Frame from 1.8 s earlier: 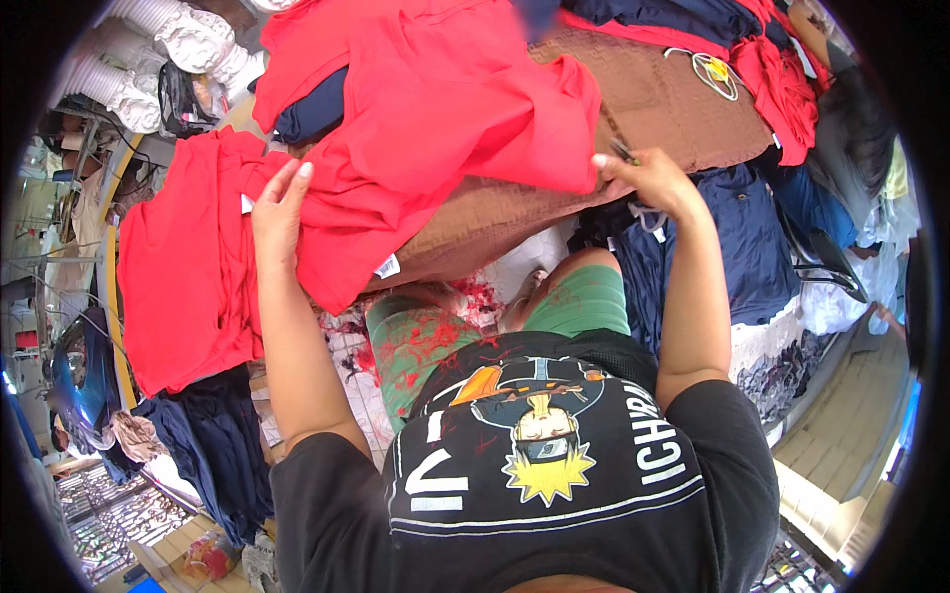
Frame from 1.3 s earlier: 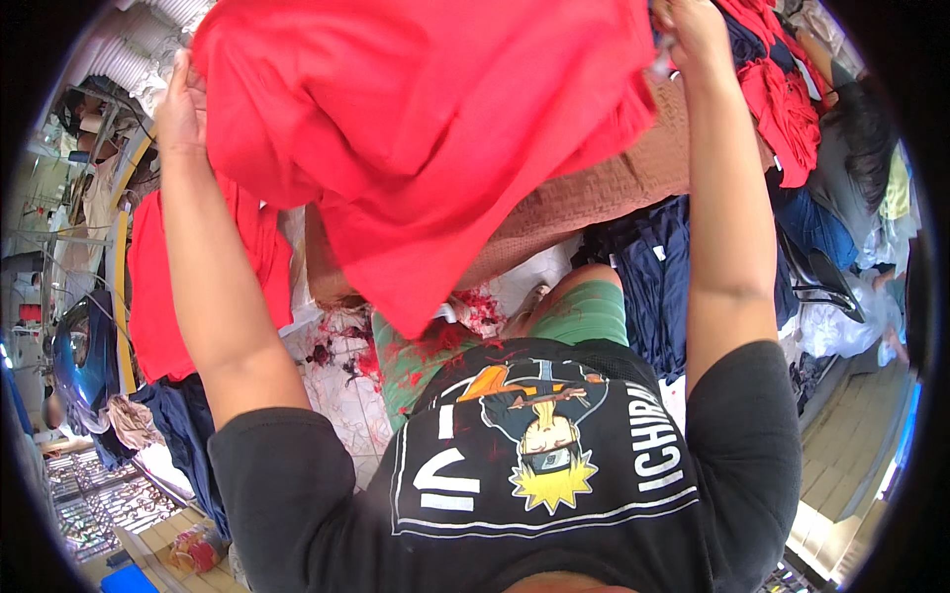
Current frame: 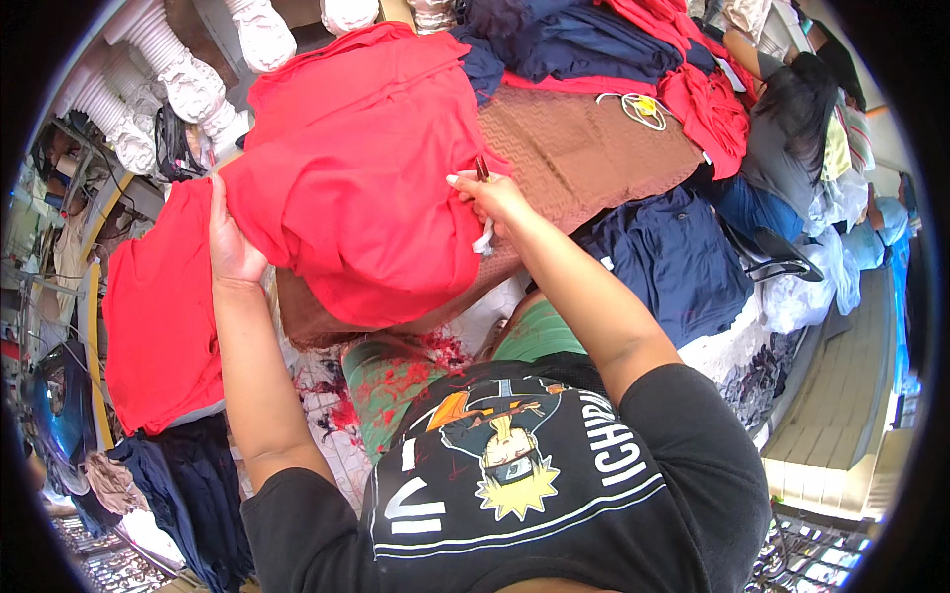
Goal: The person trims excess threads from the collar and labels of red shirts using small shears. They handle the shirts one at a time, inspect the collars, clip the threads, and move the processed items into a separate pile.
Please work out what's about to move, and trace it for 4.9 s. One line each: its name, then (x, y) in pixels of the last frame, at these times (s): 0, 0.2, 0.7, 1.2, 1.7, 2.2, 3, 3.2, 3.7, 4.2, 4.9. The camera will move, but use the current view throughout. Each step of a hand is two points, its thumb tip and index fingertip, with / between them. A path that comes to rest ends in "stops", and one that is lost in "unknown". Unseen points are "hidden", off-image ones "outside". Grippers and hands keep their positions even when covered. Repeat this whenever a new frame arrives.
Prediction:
red shirt: (364, 215) (360, 216) (360, 195) (377, 137) (395, 181) (386, 173) (82, 227) (153, 313) stops
red shirt: (349, 71) (349, 71) (349, 71) (349, 71) (349, 71) (349, 71) (349, 71) (349, 71) (349, 71) (347, 14) (364, 168)
small thread shears: (482, 170) (476, 166) (561, 69) (664, 112) (589, 167) (567, 177) (262, 47) (209, 82) (502, 179) (504, 184) (483, 154)
left hand: (214, 175)/(256, 153) (206, 173)/(250, 151) (176, 139)/(188, 130) (197, 215)/(195, 188) (729, 571)/(739, 549) (327, 255)/(278, 235) unknown
right hand: (449, 177)/(457, 184) (445, 178)/(447, 179) (527, 58)/(533, 65) (638, 123)/(633, 115) (567, 179)/(590, 190) (548, 193)/(565, 199) (246, 26)/(236, 55) (202, 132)/(219, 124) (485, 177)/(489, 173) (489, 181)/(493, 179) (453, 168)/(471, 146)

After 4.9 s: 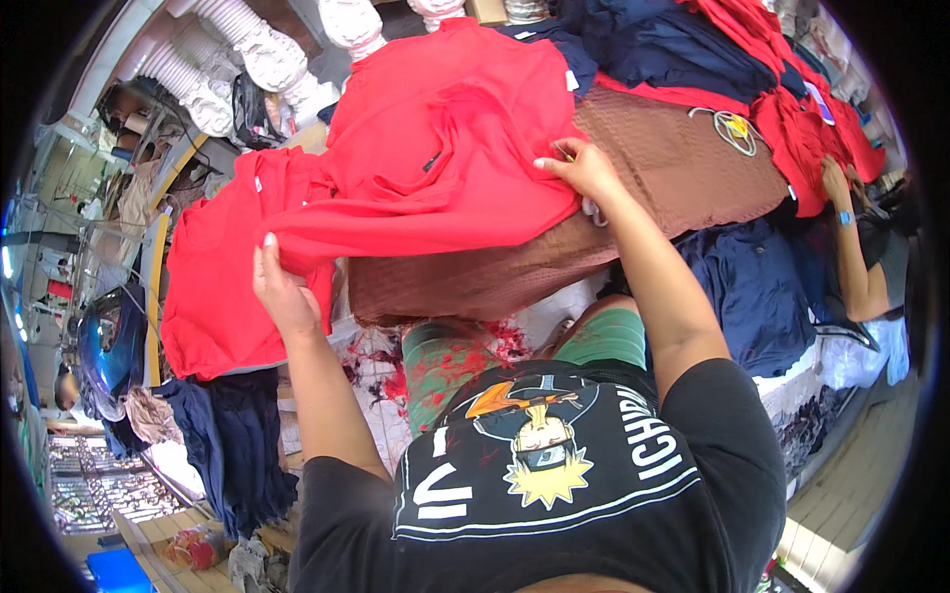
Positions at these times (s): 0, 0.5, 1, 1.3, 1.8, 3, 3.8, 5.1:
red shirt: (445, 170) (439, 91) (533, 146) (664, 140) (556, 119) (588, 170) (477, 196) (490, 219)
small thread shears: (572, 156) hidden hidden hidden (583, 174) (545, 227) (633, 225) (605, 232)
left hand: (266, 240)/(275, 229) (144, 113)/(168, 94) (173, 53)/(197, 39) (402, 92)/(381, 68) (501, 197)/(495, 172) (510, 237)/(503, 232) (333, 205)/(325, 194) (486, 246)/(483, 241)
right hand: (539, 167)/(560, 144) outside/(696, 3) unknown

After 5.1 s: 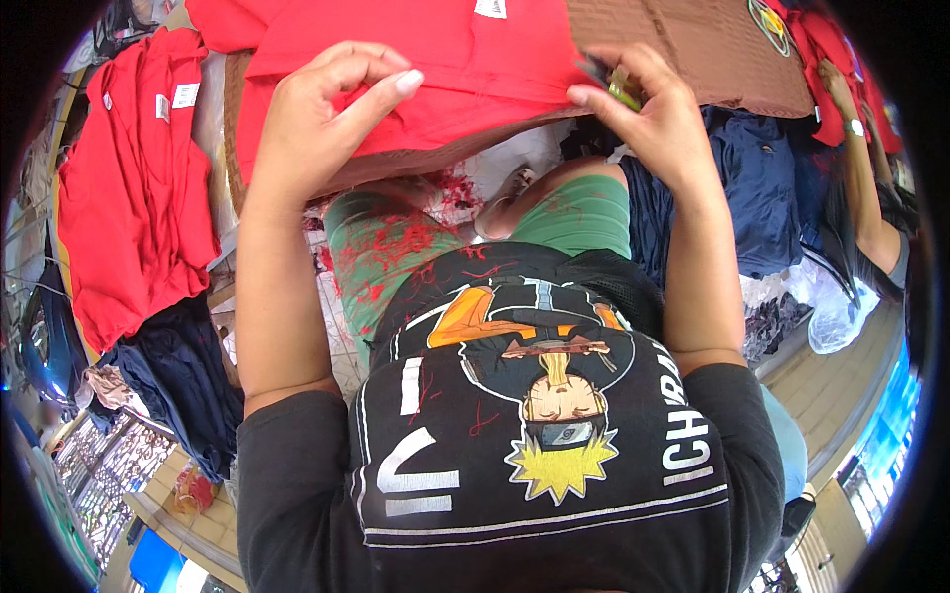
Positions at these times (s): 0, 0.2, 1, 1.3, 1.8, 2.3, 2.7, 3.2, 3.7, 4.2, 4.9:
red shirt: (423, 52) (386, 52) (361, 77) (361, 78) (385, 53) (383, 59) (381, 60) (420, 63) (370, 63) (373, 65) (377, 73)
small thread shears: (612, 82) (581, 47) (535, 77) (521, 76) (534, 60) (515, 79) (496, 69) (628, 63) (609, 61) (611, 62) (533, 65)
left hand: (414, 91)/(410, 84) (484, 88)/(471, 60) (477, 61)/(471, 58) (470, 56)/(463, 59) (437, 83)/(433, 66) (454, 94)/(447, 82) (453, 114)/(451, 121) (397, 52)/(406, 32) (504, 54)/(483, 28) (464, 33)/(484, 53) (511, 88)/(487, 66)
right hand: (584, 83)/(588, 54) (554, 55)/(553, 27) (525, 84)/(514, 67) (512, 83)/(504, 65) (532, 71)/(526, 44) (513, 91)/(508, 69) (508, 82)/(495, 60) (595, 59)/(595, 48) (584, 58)/(586, 43) (585, 58)/(590, 52) (536, 75)/(531, 57)

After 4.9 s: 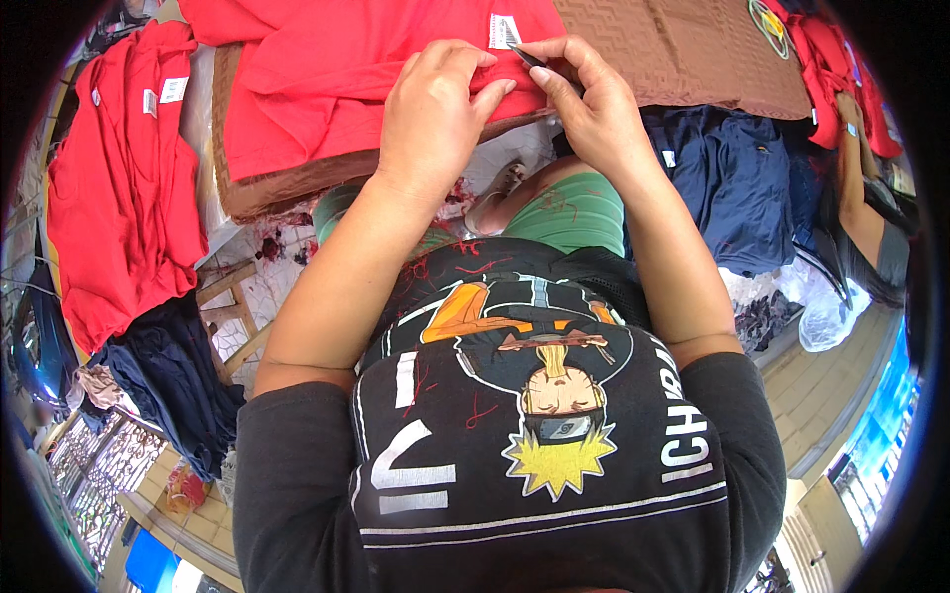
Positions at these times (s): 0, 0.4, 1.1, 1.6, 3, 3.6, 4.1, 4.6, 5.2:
red shirt: (371, 67) (362, 66) (362, 66) (392, 89) (355, 57) (396, 20) (456, 24) stops
small thread shears: (531, 61) (526, 80) (521, 81) (538, 47) (515, 66) (612, 37) (681, 27) (500, 28) (494, 44)
left hand: (508, 84)/(484, 61) (479, 55)/(469, 52) (474, 40)/(470, 44) (378, 40)/(391, 85) (470, 122)/(478, 75) (355, 116)/(359, 74) (312, 151)/(317, 134) (418, 65)/(397, 40) (408, 59)/(401, 55)
right hand: (534, 72)/(529, 53) (533, 87)/(524, 69) (528, 89)/(520, 73) (537, 56)/(527, 36) (502, 84)/(499, 53) (558, 67)/(573, 11) (680, 25)/(677, 4) (484, 30)/(484, 13) (473, 52)/(476, 35)

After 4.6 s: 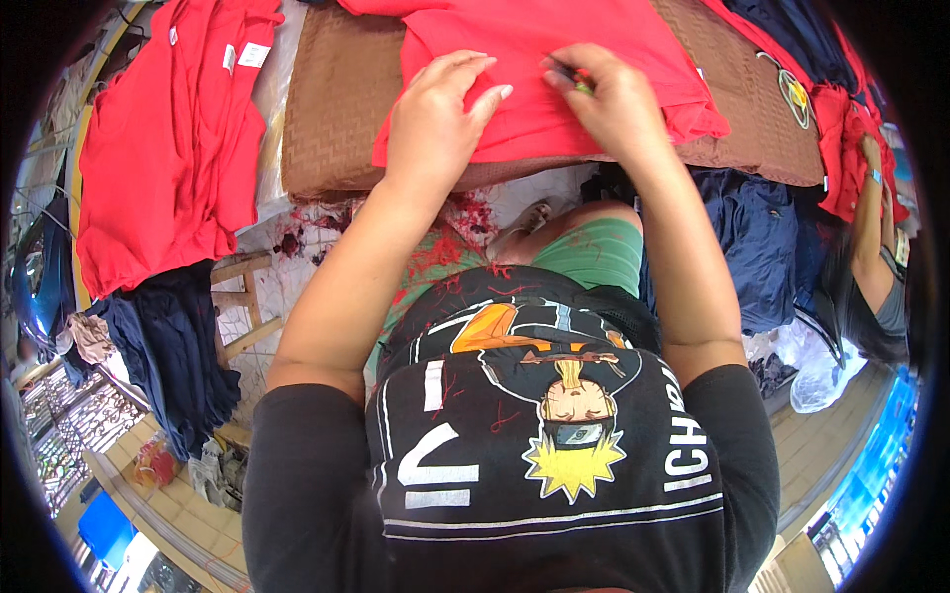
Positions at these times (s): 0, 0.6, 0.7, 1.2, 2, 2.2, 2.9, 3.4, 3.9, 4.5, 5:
red shirt: (527, 67) (528, 66) (528, 66) (527, 57) (528, 58) (521, 53) (522, 92) (543, 90) (536, 73) (539, 85) (520, 81)
small thread shears: (572, 76) (564, 89) (562, 89) (544, 79) (523, 83) (514, 84) (565, 54) (620, 70) (649, 84) (736, 73) (571, 73)
left hand: (500, 94)/(485, 66) (488, 86)/(479, 81) (484, 87)/(478, 85) (493, 95)/(480, 82) (482, 92)/(479, 88) (482, 91)/(480, 88) (417, 172)/(422, 168) (487, 156)/(490, 122) (463, 77)/(452, 62) (387, 85)/(394, 82) (487, 104)/(497, 85)
right hand: (558, 75)/(559, 59) (544, 93)/(549, 78) (541, 93)/(548, 76) (539, 87)/(542, 70) (526, 90)/(524, 74) (520, 91)/(518, 77) (568, 63)/(562, 48) (615, 81)/(613, 58) (643, 87)/(628, 60) (710, 67)/(704, 59) (542, 79)/(553, 54)

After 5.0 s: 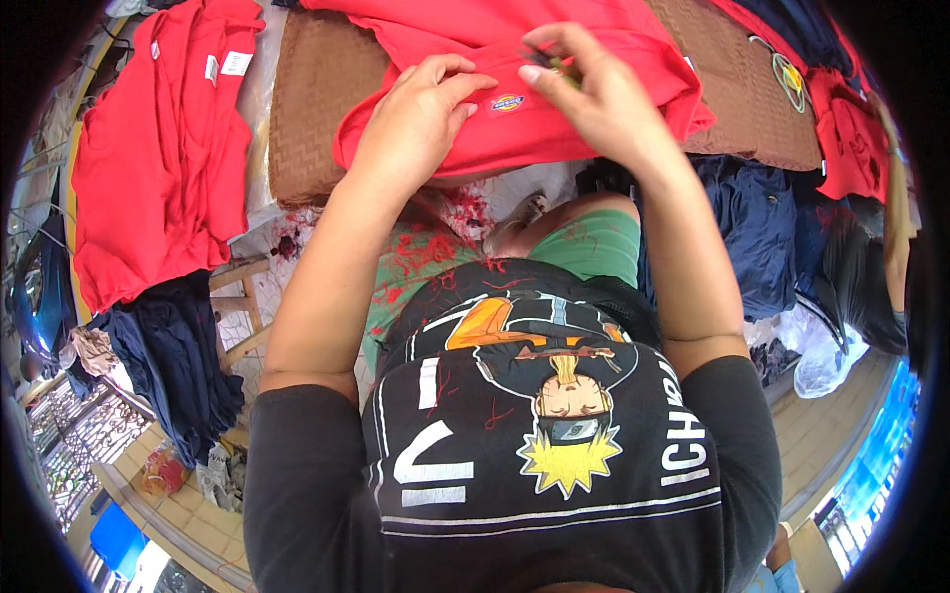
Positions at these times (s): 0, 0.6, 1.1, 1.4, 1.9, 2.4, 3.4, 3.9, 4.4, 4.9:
red shirt: (505, 74) (508, 64) (513, 65) (512, 64) (507, 63) (505, 98) (501, 91) (489, 113) (487, 124) (503, 127)
small thread shears: (557, 64) (513, 103) (527, 104) (523, 107) (513, 113) (617, 48) (653, 57) (661, 58) hidden hidden
bunch of red thread scraps: (425, 251) (425, 251) (425, 251) (425, 251) (425, 251) (425, 251) (414, 248) (392, 235) (464, 203) hidden
left hand: (472, 99)/(481, 79) (481, 104)/(479, 89) (484, 135)/(478, 117) (466, 112)/(459, 105) (474, 111)/(469, 107) (467, 83)/(431, 70) (411, 228)/(402, 208) (299, 270)/(285, 271) (462, 224)/(461, 197) (497, 279)/(503, 239)
right hand: (527, 71)/(537, 44) (512, 107)/(512, 92) (520, 109)/(521, 95) (521, 116)/(520, 101) (515, 119)/(513, 101) (606, 59)/(608, 42) (642, 65)/(642, 43) (627, 58)/(625, 39) (610, 56)/(613, 35) (665, 86)/(665, 63)

